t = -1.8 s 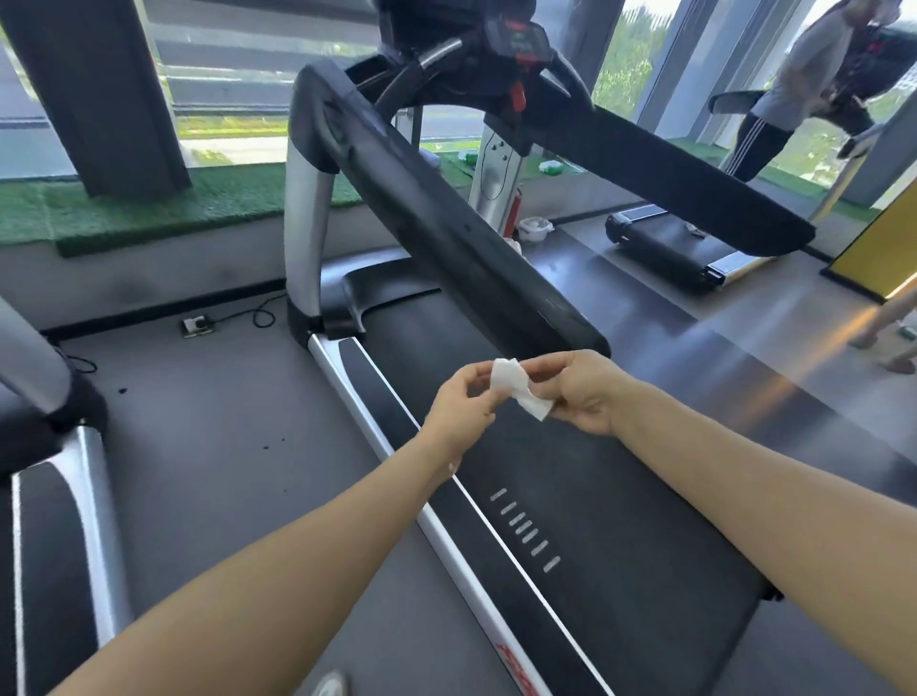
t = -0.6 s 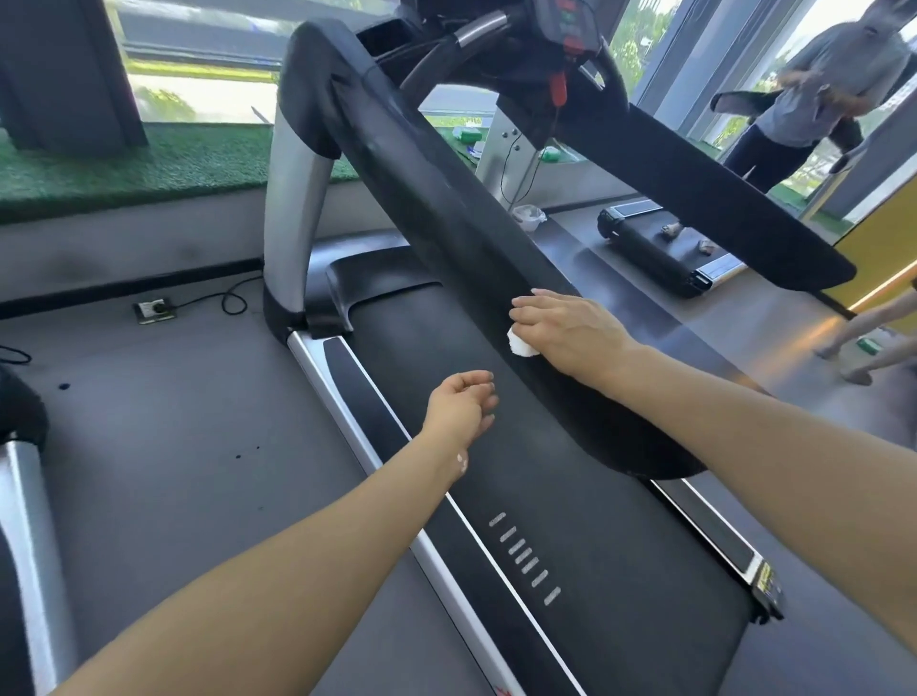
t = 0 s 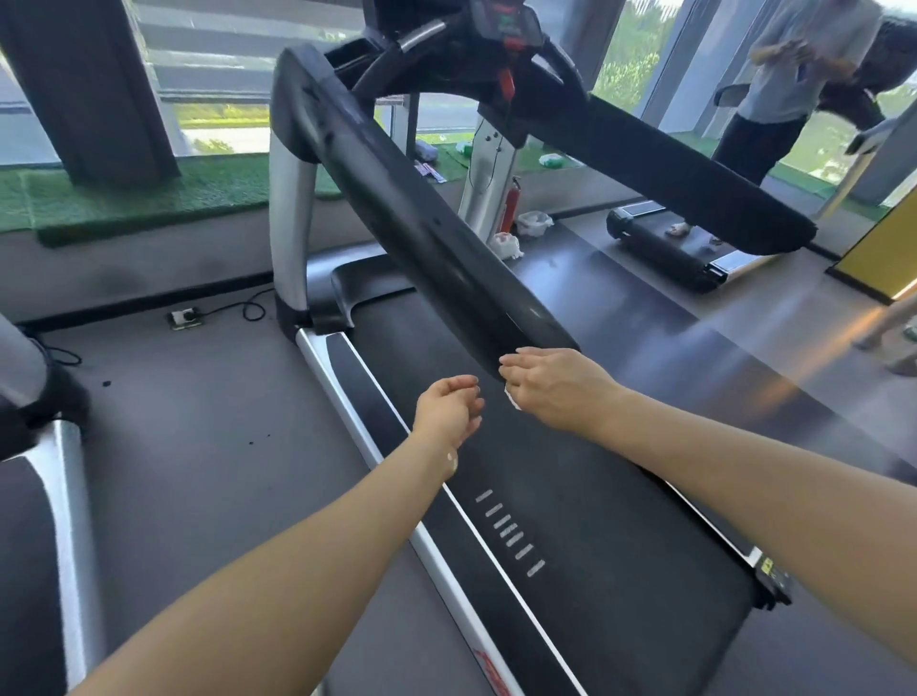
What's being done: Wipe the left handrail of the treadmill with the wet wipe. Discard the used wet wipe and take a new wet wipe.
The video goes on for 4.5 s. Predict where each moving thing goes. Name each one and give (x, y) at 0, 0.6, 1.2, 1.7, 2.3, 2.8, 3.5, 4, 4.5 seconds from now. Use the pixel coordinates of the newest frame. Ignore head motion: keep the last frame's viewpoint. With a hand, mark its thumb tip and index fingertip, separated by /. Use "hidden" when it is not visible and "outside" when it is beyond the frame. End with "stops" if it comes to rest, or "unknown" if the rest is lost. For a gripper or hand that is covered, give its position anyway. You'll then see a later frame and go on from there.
white wet wipe: (512, 397) (532, 435) (524, 385) (575, 357) (605, 389) (842, 509) outside outside outside
left hand: (471, 392)/(478, 381) (460, 412)/(467, 403) (459, 400)/(468, 390) (499, 376)/(507, 367) (536, 375)/(550, 366) (729, 473)/(751, 467) outside outside outside
right hand: (541, 420)/(531, 412) (531, 429)/(524, 433) (519, 393)/(520, 375) (582, 371)/(568, 355) (613, 420)/(603, 390) (832, 523)/(860, 521) outside outside outside

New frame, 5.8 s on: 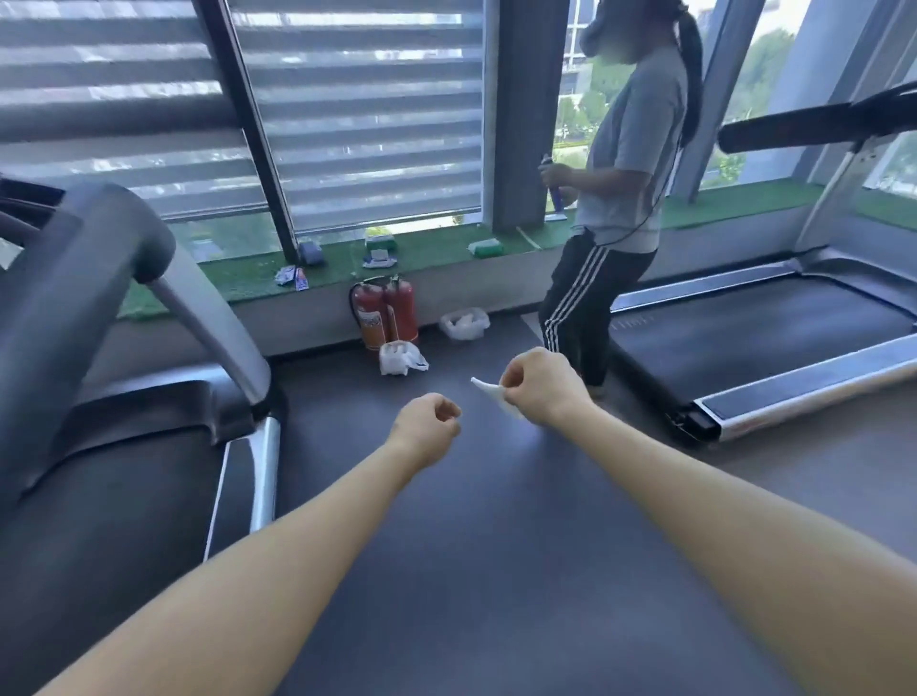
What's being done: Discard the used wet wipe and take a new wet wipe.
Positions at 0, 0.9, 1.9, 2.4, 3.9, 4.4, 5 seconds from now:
white wet wipe: (494, 392) (369, 239) (380, 253) (382, 288) hidden hidden hidden
left hand: (453, 418)/(460, 411) (349, 249)/(353, 250) (367, 249)/(369, 251) (372, 279)/(375, 280) (374, 261)/(373, 256) (373, 267)/(372, 259) (373, 267)/(365, 262)
right hand: (502, 384)/(499, 392) (375, 235)/(372, 237) (389, 250)/(384, 252) (391, 285)/(389, 287) (382, 262)/(380, 266) stops

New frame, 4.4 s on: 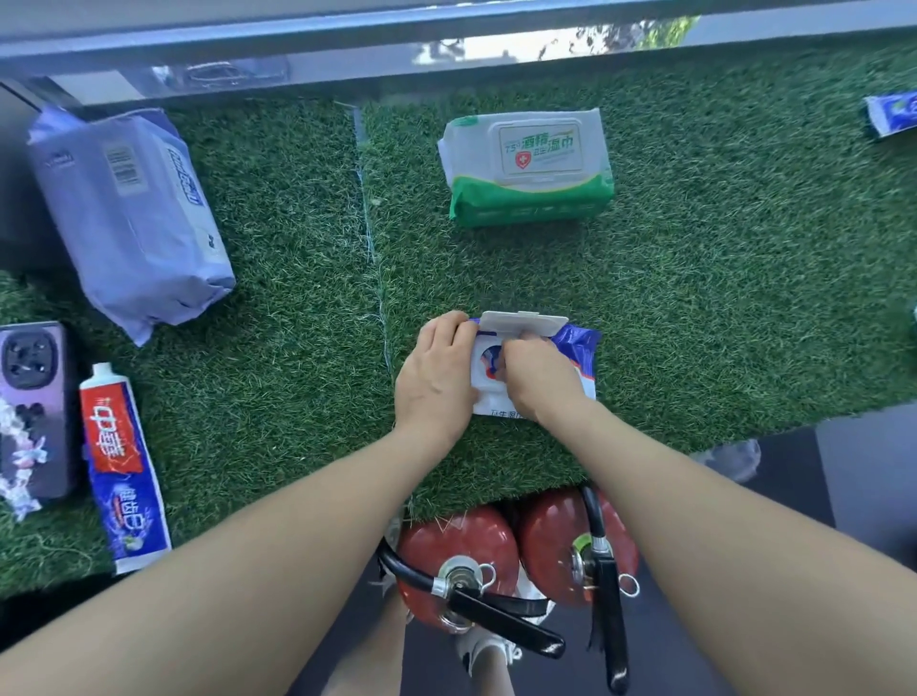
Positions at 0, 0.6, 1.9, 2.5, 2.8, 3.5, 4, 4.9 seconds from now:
blue and white wet wipe pack: (519, 370) (507, 369) (504, 371) (504, 368) (508, 363) (508, 365) (528, 395) (528, 395)
white wet wipe: hidden hidden hidden (513, 353) (534, 350) (593, 381) (599, 451) (616, 473)
left hand: (477, 385)/(475, 316) (477, 393)/(437, 334) (486, 396)/(459, 370) (480, 391)/(460, 370) (483, 385)/(464, 365) (492, 392)/(437, 381) (586, 411)/(559, 410) (605, 467)/(604, 441)
right hand: (514, 369)/(509, 358) (509, 394)/(509, 366) (502, 377)/(500, 372) (522, 342)/(528, 345) (537, 340)/(548, 340) (614, 339)/(625, 343) (618, 418)/(615, 411) (660, 444)/(668, 453)

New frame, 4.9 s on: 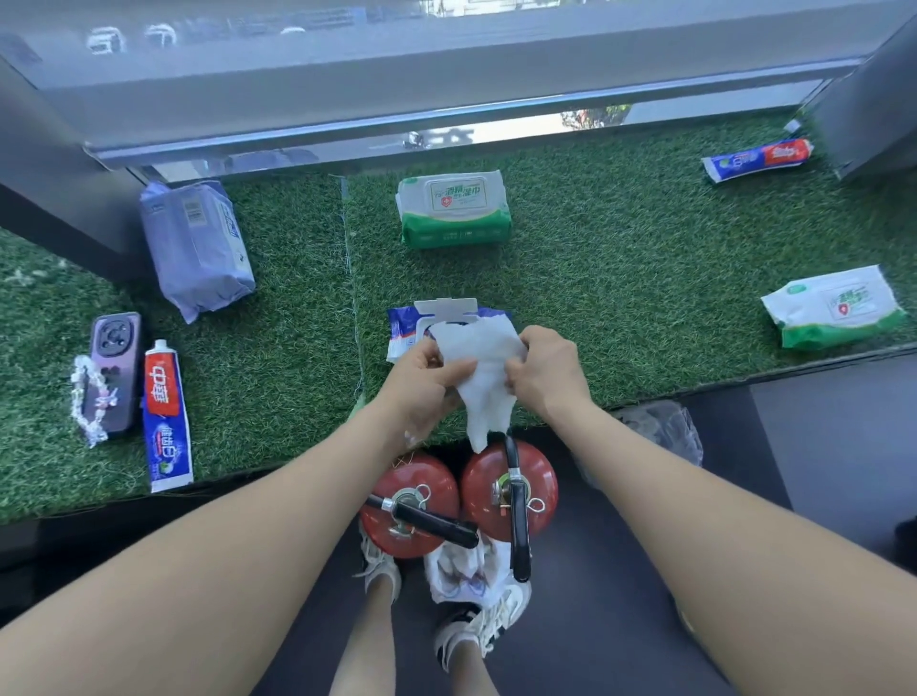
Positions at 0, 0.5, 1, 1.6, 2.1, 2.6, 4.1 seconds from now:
blue and white wet wipe pack: (434, 326) (434, 326) (434, 326) (434, 326) (434, 326) (445, 331) (454, 344)
white wet wipe: (484, 373) (480, 366) (555, 359) (502, 414) (478, 387) (466, 388) (476, 405)
white wet wipe: hidden hidden (395, 391) (437, 335) (457, 330) (451, 336) (455, 353)
left hand: (473, 365)/(472, 349) (477, 372)/(474, 368) (409, 372)/(409, 369) (425, 315)/(428, 318) (449, 327)/(461, 333) (436, 317)/(439, 316) (440, 314)/(431, 318)
right hand: (517, 358)/(517, 360) (525, 350)/(533, 352) (565, 357)/(574, 358) (466, 340)/(473, 362) (462, 333)/(463, 344) (462, 341)/(453, 350) (477, 366)/(478, 340)

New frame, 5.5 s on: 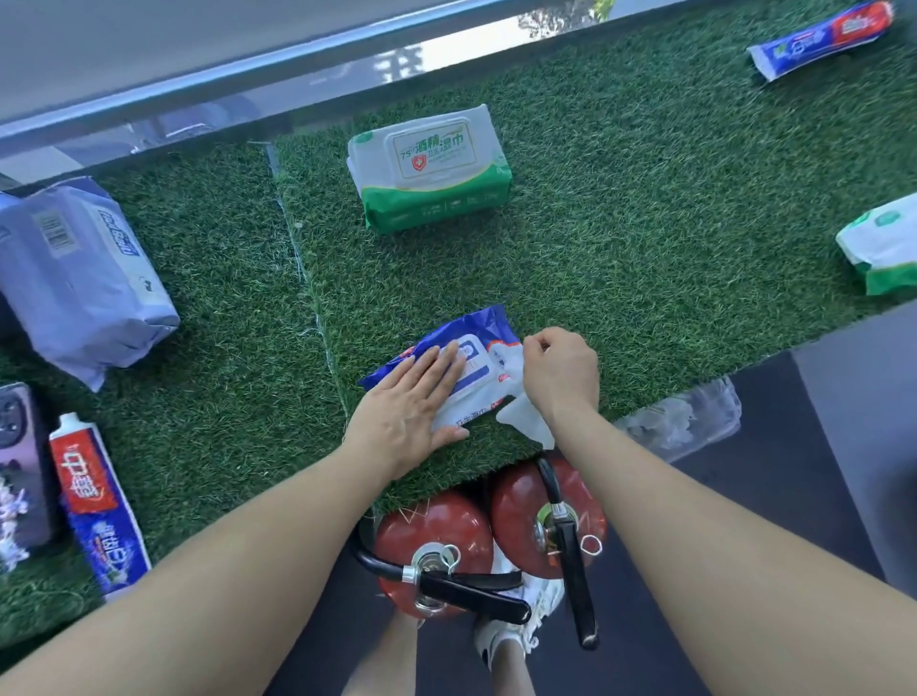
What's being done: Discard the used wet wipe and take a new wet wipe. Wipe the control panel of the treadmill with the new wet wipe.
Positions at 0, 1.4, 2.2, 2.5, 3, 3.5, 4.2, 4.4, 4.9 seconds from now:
blue and white wet wipe pack: (461, 370) (448, 379) (439, 414) stops
white wet wipe: (526, 418) (522, 416) (513, 426) outside hidden hidden hidden hidden hidden
left hand: (472, 430)/(462, 350) (462, 439)/(464, 377) (511, 359)/(509, 392) unknown
right hand: (537, 334)/(527, 347) (551, 341)/(538, 361) (519, 321)/(514, 376) (477, 629)/outside unknown

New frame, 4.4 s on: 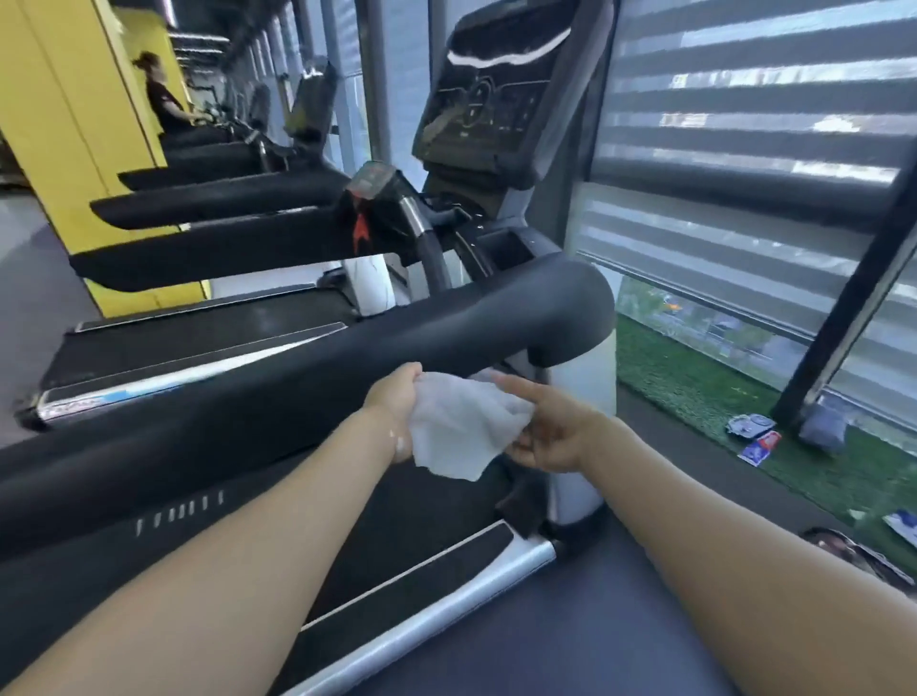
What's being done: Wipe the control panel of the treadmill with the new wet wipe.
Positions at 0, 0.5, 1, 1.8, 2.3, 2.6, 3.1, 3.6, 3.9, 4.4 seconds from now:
white wet wipe: (463, 423) outside outside outside outside (22, 268) (179, 191) (255, 133) (289, 114) (388, 92)
left hand: (426, 371)/(439, 386) outside outside outside outside (13, 237)/(28, 276) (174, 179)/(184, 166) (256, 121)/(257, 125) (290, 96)/(284, 94) (393, 77)/(398, 78)
right hand: (488, 381)/(487, 400) outside outside outside outside (37, 258)/(25, 252) (193, 188)/(206, 169) (263, 121)/(265, 124) (304, 103)/(307, 100) (393, 86)/(391, 79)

